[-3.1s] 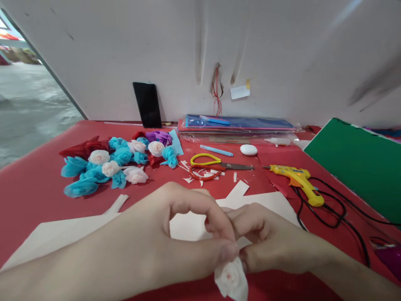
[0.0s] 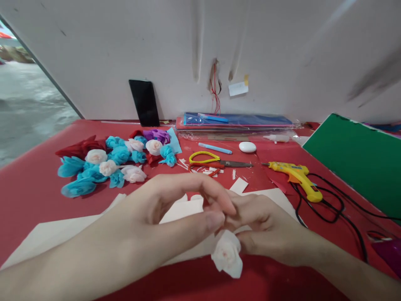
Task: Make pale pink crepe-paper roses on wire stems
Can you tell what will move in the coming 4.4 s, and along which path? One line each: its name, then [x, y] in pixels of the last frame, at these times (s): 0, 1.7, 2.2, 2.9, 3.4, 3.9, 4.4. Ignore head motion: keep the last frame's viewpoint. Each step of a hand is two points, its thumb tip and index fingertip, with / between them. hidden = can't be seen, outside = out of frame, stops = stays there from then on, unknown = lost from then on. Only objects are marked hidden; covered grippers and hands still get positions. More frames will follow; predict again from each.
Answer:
pale pink crepe-paper rose on wire stem: [227, 253] [236, 207] [228, 219] [239, 190] [237, 198] [233, 221] [223, 229]
left hand: [228, 216]/[231, 225] [192, 212]/[220, 230] [215, 189]/[228, 206] [229, 197]/[236, 204] [227, 204]/[238, 211] [224, 239]/[241, 221] [205, 228]/[233, 222]
right hand: [221, 254]/[219, 273] [212, 216]/[218, 249] [221, 213]/[232, 247] [238, 199]/[240, 226] [228, 225]/[235, 232] [211, 225]/[227, 227] [232, 210]/[229, 231]

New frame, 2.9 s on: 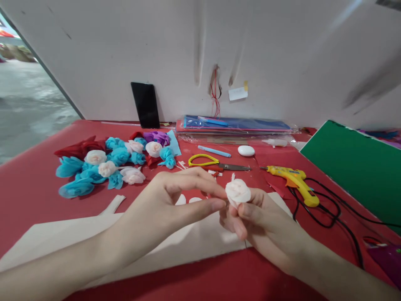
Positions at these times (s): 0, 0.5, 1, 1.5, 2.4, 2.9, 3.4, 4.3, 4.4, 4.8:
pale pink crepe-paper rose on wire stem: [237, 193] [235, 201] [231, 224] [222, 232] [211, 247] [206, 253] hidden hidden hidden hidden
left hand: [228, 200]/[234, 207] [225, 207]/[236, 214] [223, 242]/[239, 224] [204, 230]/[231, 225] [196, 236]/[236, 250] [193, 235]/[208, 264] [194, 229]/[211, 257] [212, 234]/[207, 270] [204, 233]/[213, 267] [206, 237]/[231, 252]
right hand: [237, 202]/[238, 229] [227, 228]/[233, 234] [210, 227]/[225, 230] [230, 213]/[227, 234] [208, 217]/[226, 253] [215, 232]/[226, 260] [222, 240]/[240, 258] [205, 254]/[222, 264] [202, 266]/[221, 270] [208, 245]/[226, 264]

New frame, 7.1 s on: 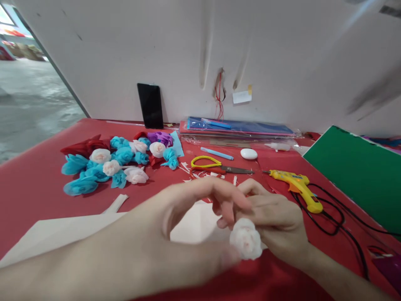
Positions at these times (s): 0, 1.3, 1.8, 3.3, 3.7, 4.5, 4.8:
pale pink crepe-paper rose on wire stem: [246, 240] [220, 206] [210, 226] [195, 252] [196, 252] [203, 229] [205, 219]
long pale pink crepe-paper sheet: [188, 227] [188, 227] [170, 234] [151, 260] [154, 260] [157, 241] [160, 234]
left hand: [230, 243]/[234, 221] [200, 204]/[199, 196] [202, 203]/[200, 196] [198, 198]/[197, 193] unknown
right hand: [244, 232]/[219, 235] [220, 212]/[227, 227] [216, 221]/[209, 234] [214, 252]/[202, 253] [217, 249]/[204, 251] [215, 223]/[206, 235] [214, 215]/[205, 225]

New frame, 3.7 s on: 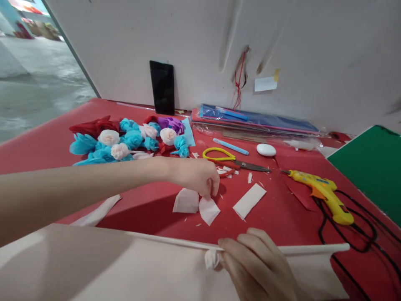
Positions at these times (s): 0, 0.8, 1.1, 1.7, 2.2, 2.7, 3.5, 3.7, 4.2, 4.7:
pale pink crepe-paper rose on wire stem: [212, 259] [220, 233] [221, 220] [254, 206] [277, 201] hidden hidden hidden hidden hidden
long pale pink crepe-paper sheet: [166, 269] [169, 244] [171, 233] [170, 240] stops
pale pink crepe-paper petal: [209, 199] [210, 199] [212, 195] [226, 183] [253, 208] hidden hidden hidden hidden hidden
right hand: [240, 263]/[220, 258] [236, 228]/[223, 239] [232, 217]/[221, 226] [253, 204]/[243, 213] [259, 206]/[250, 202] unknown

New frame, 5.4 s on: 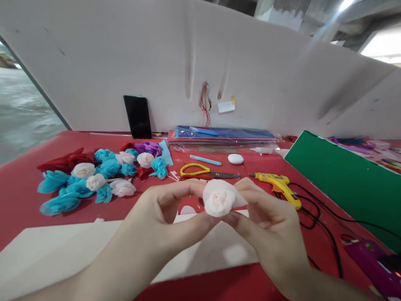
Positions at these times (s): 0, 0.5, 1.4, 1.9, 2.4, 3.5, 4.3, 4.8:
pale pink crepe-paper rose on wire stem: [218, 201] [217, 200] [221, 205] [213, 217] [205, 207] [193, 225] stops
pale pink crepe-paper petal: [231, 191] [233, 194] [235, 195] [230, 215] [221, 217] [211, 225] [212, 212] [212, 215]
left hand: [225, 205]/[228, 210] [228, 202]/[227, 209] [230, 225]/[226, 194] [207, 217]/[210, 196] [196, 204]/[210, 186] [195, 223]/[214, 224] [200, 210]/[204, 229] [201, 212]/[206, 224]
right hand: [205, 209]/[217, 218] [218, 220]/[217, 223] [217, 219]/[219, 215] [218, 228]/[225, 230] [230, 215]/[221, 229] [207, 221]/[199, 232] [224, 218]/[220, 232] [221, 220]/[216, 241]

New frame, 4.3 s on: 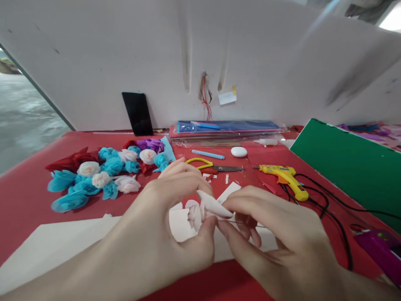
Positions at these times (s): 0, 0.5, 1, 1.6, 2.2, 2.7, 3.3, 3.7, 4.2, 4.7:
pale pink crepe-paper rose on wire stem: [196, 216] [195, 217] [197, 217] [200, 219] [198, 216] [218, 189] [220, 195] [221, 195] [215, 195] [214, 196]
pale pink crepe-paper petal: [214, 206] [214, 208] [217, 209] [218, 212] [216, 213] [233, 192] [235, 198] [236, 200] [232, 204] [232, 202]
left hand: [202, 204]/[206, 222] [203, 205]/[208, 218] [216, 213]/[213, 210] [198, 219]/[213, 227] [201, 214]/[212, 225] [208, 202]/[222, 170] [221, 184]/[208, 154] [228, 200]/[211, 172] [222, 202]/[209, 180] [234, 197]/[210, 164]
right hand: [226, 211]/[223, 225] [224, 213]/[219, 234] [223, 213]/[218, 234] [228, 214]/[216, 231] [208, 226]/[219, 246] [223, 198]/[232, 227] [221, 207]/[230, 234] [213, 216]/[225, 237] [188, 232]/[218, 233] [208, 213]/[215, 240]

